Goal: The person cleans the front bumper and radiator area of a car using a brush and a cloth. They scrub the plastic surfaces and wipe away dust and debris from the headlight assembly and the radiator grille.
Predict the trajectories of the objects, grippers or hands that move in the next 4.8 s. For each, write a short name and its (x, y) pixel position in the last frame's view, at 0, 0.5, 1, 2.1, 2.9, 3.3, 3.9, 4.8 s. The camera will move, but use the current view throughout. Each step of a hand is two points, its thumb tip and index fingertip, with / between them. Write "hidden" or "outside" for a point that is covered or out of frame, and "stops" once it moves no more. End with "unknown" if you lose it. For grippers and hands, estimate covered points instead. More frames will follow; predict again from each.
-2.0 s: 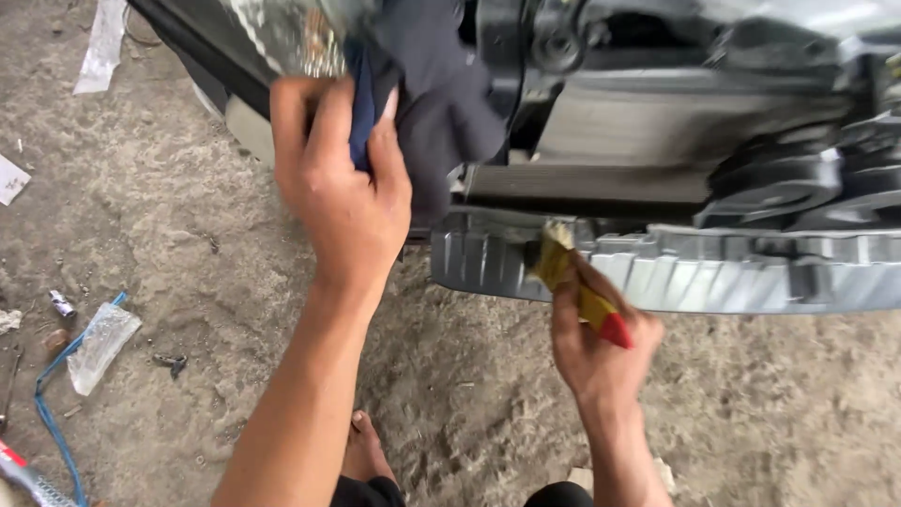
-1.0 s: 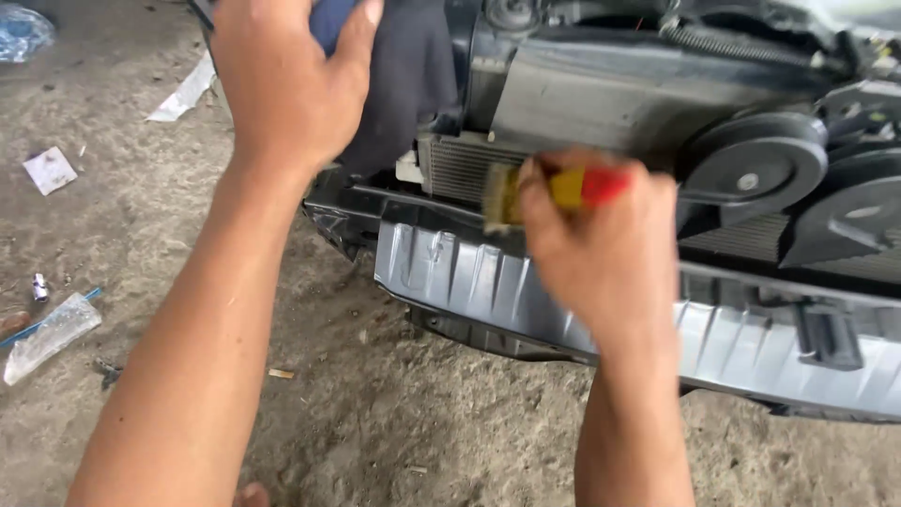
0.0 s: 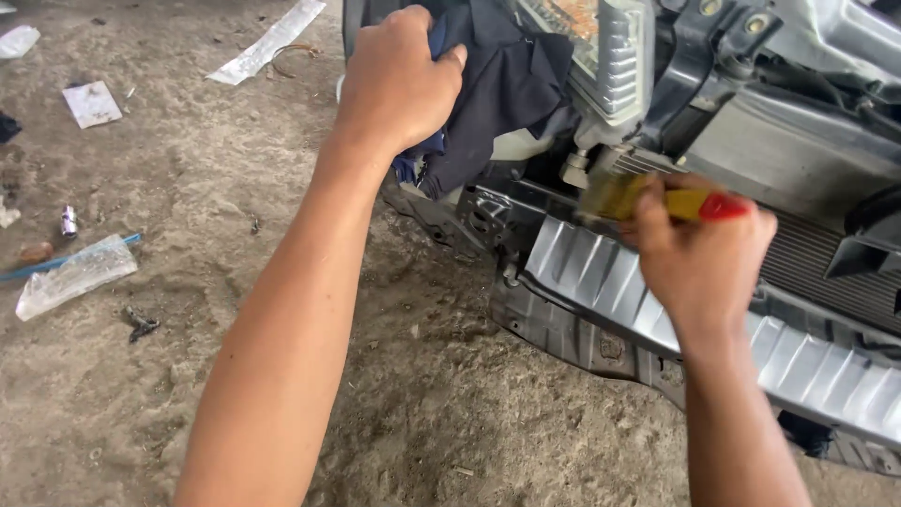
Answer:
yellow paintbrush with red tip: (662, 201) (479, 272) (455, 299) (507, 284) (514, 277) (477, 264) (683, 268) (719, 272)
dark blue cloth: (479, 87) (489, 74) hidden (469, 82) (467, 76) (469, 70) (521, 189) (521, 194)
left hand: (459, 45)/(439, 38) (429, 46)/(408, 30) unknown
right hand: (634, 192)/(639, 196) (493, 268)/(466, 244) (483, 311)/(450, 264) (487, 274)/(501, 259) (495, 265)/(501, 259) (459, 269)/(469, 246) (651, 261)/(650, 283) (686, 264)/(685, 283)

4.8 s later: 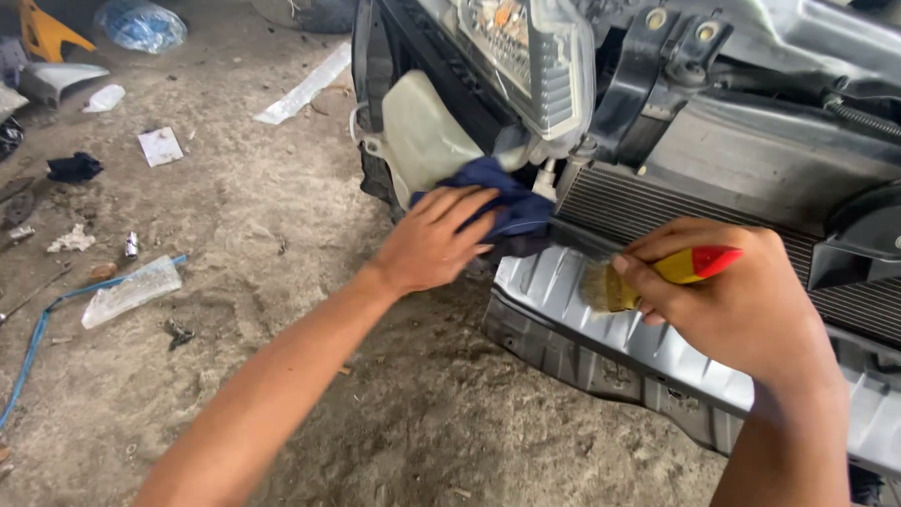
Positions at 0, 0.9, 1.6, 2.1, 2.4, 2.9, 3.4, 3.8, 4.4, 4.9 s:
yellow paintbrush with red tip: (656, 275) (668, 268) (698, 281) (691, 285) (711, 277) (641, 233) (684, 232) (681, 260) (611, 265) (541, 365)
dark blue cloth: (489, 206) (441, 198) (458, 236) (463, 236) (469, 228) (491, 201) (511, 194) (519, 202) (520, 195) (523, 202)
left hand: (489, 245)/(493, 212) (459, 235)/(450, 206) (474, 280)/(480, 274) (470, 273)/(480, 272) (478, 268)/(485, 261) (486, 206)/(490, 191) (491, 180)/(491, 176) (504, 182)/(509, 172) (499, 178)/(502, 177) (505, 184)/(512, 171)
right hand: (621, 267)/(624, 287) (618, 256)/(624, 270) (644, 260)/(648, 270) (645, 266)/(648, 286) (660, 256)/(665, 271) (593, 216)/(597, 214) (655, 211)/(659, 221) (665, 241)/(669, 248) (575, 258)/(571, 248) (530, 367)/(527, 345)

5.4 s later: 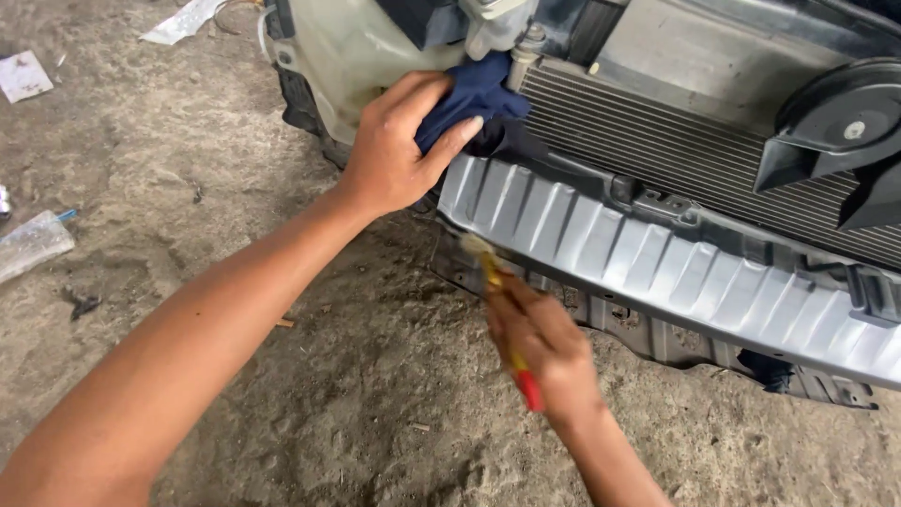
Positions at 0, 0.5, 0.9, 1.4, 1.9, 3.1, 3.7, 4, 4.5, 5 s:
yellow paintbrush with red tip: (504, 318) (588, 328) (641, 278) (764, 201) outside (725, 171) (818, 153) (834, 151) (846, 158) (814, 263)
dark blue cloth: (476, 108) (481, 115) (484, 109) (544, 151) (572, 177) (537, 173) (557, 234) (576, 257) (541, 247) (523, 160)
left hand: (473, 123)/(468, 87) (469, 102)/(470, 91) (470, 97)/(470, 84) (561, 204)/(570, 170) (605, 265)/(604, 211) (565, 244)/(548, 198) (547, 273)/(589, 281) (571, 290)/(611, 310) (544, 281)/(566, 291) (518, 211)/(547, 186)
right hand: (492, 320)/(497, 303) (589, 323)/(587, 338) (647, 264)/(641, 250) unknown

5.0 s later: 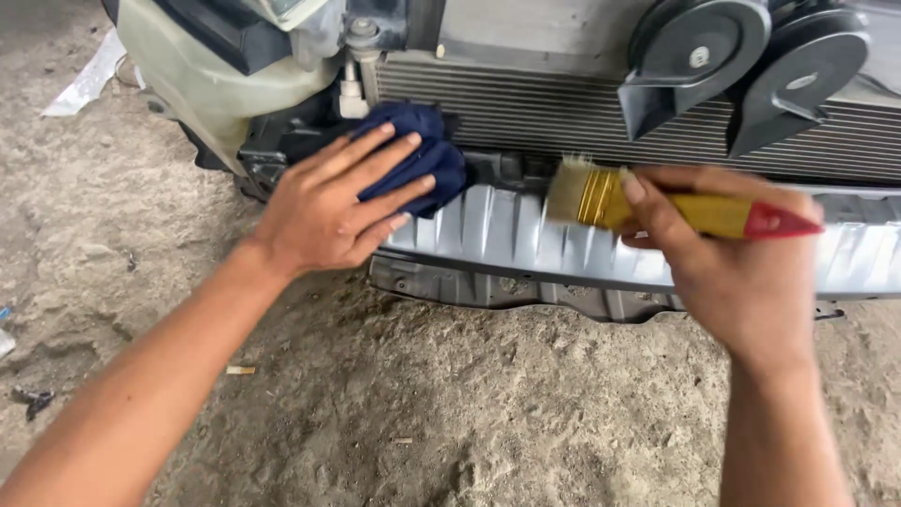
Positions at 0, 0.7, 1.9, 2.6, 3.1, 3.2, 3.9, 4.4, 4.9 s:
yellow paintbrush with red tip: (679, 210) (765, 210) (767, 219) (715, 261) (692, 324) (758, 344) (713, 366) (783, 400) (753, 381)
dark blue cloth: (397, 162) (407, 171) (516, 239) (509, 236) (479, 220) (479, 222) (499, 224) (656, 258) (649, 211)
left hand: (409, 215)/(428, 184) (419, 228)/(451, 202) (512, 295)/(561, 280) (495, 297)/(542, 278) (475, 278)/(511, 252) (481, 277)/(514, 249) (497, 281)/(540, 250) (605, 278)/(699, 295) (656, 267)/(704, 224)
right hand: (636, 186)/(641, 182) (743, 178)/(733, 198) (737, 182)/(727, 191) (689, 245)/(687, 239) (679, 313)/(677, 301) (727, 316)/(732, 306) (707, 344)/(710, 330) (780, 366)/(789, 349) (748, 353)/(751, 337)

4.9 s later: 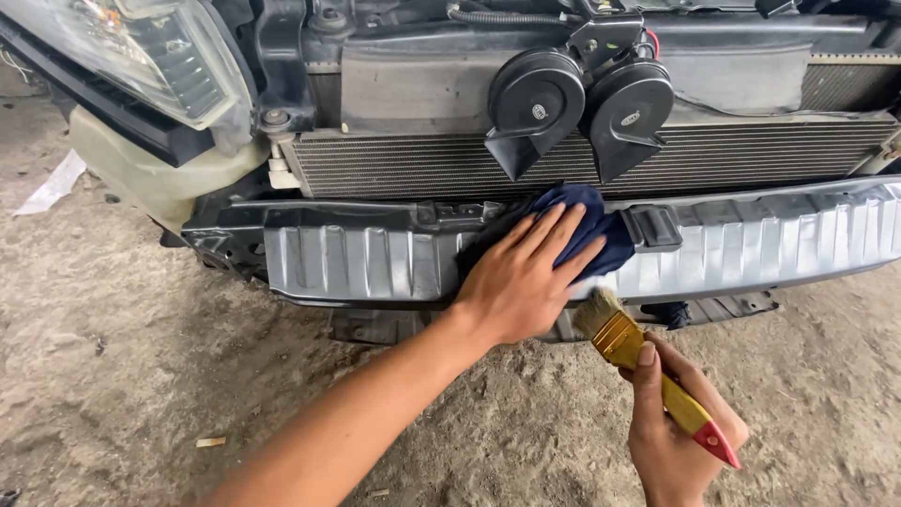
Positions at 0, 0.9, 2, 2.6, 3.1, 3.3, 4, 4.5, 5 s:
yellow paintbrush with red tip: (657, 376) (681, 393) (709, 395) (757, 357) (777, 327) (791, 281) (832, 143) (843, 170) (790, 166)
dark blue cloth: (556, 237) (476, 278) (538, 207) (531, 219) (531, 224) (535, 224) (543, 216) (521, 217) (529, 213)
left hand: (572, 285)/(601, 242) (468, 307)/(522, 297) (577, 237)/(566, 192) (591, 210)/(550, 178) (584, 210)/(548, 182) (583, 206)/(547, 185) (577, 188)/(546, 189) (555, 184)/(513, 198) (565, 185)/(536, 187)
right hand: (648, 351)/(652, 336) (667, 367)/(670, 352) (698, 365)/(696, 351) (750, 330)/(748, 317) (762, 299)/(755, 297) (759, 258)/(751, 264) (799, 141)/(772, 139) (840, 145)/(794, 161) (765, 148)/(745, 177)

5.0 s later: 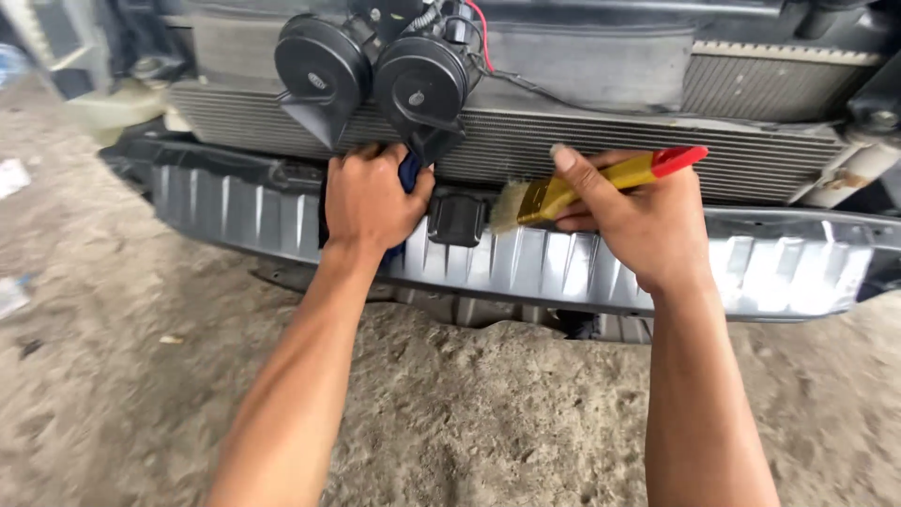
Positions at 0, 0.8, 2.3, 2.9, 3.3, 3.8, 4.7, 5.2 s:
yellow paintbrush with red tip: (597, 182) (615, 184) (610, 201) (724, 174) (826, 151) (583, 285) (539, 357) (619, 373)
dark blue cloth: (387, 190) (399, 202) (475, 280) (497, 264) (583, 220) (407, 247) stops
left hand: (428, 167)/(405, 165) (437, 189)/(419, 170) (492, 325)/(509, 291) (512, 314)/(525, 264) (611, 264)/(623, 203) (419, 297)/(424, 248) (429, 294)/(431, 242) (434, 292)/(433, 241)
right hand: (560, 156)/(558, 186) (588, 180)/(594, 198) (599, 187)/(596, 192) (715, 179)/(715, 171) (783, 126)/(779, 140) (562, 280)/(558, 280) (535, 346)/(545, 340) (583, 357)/(589, 357)

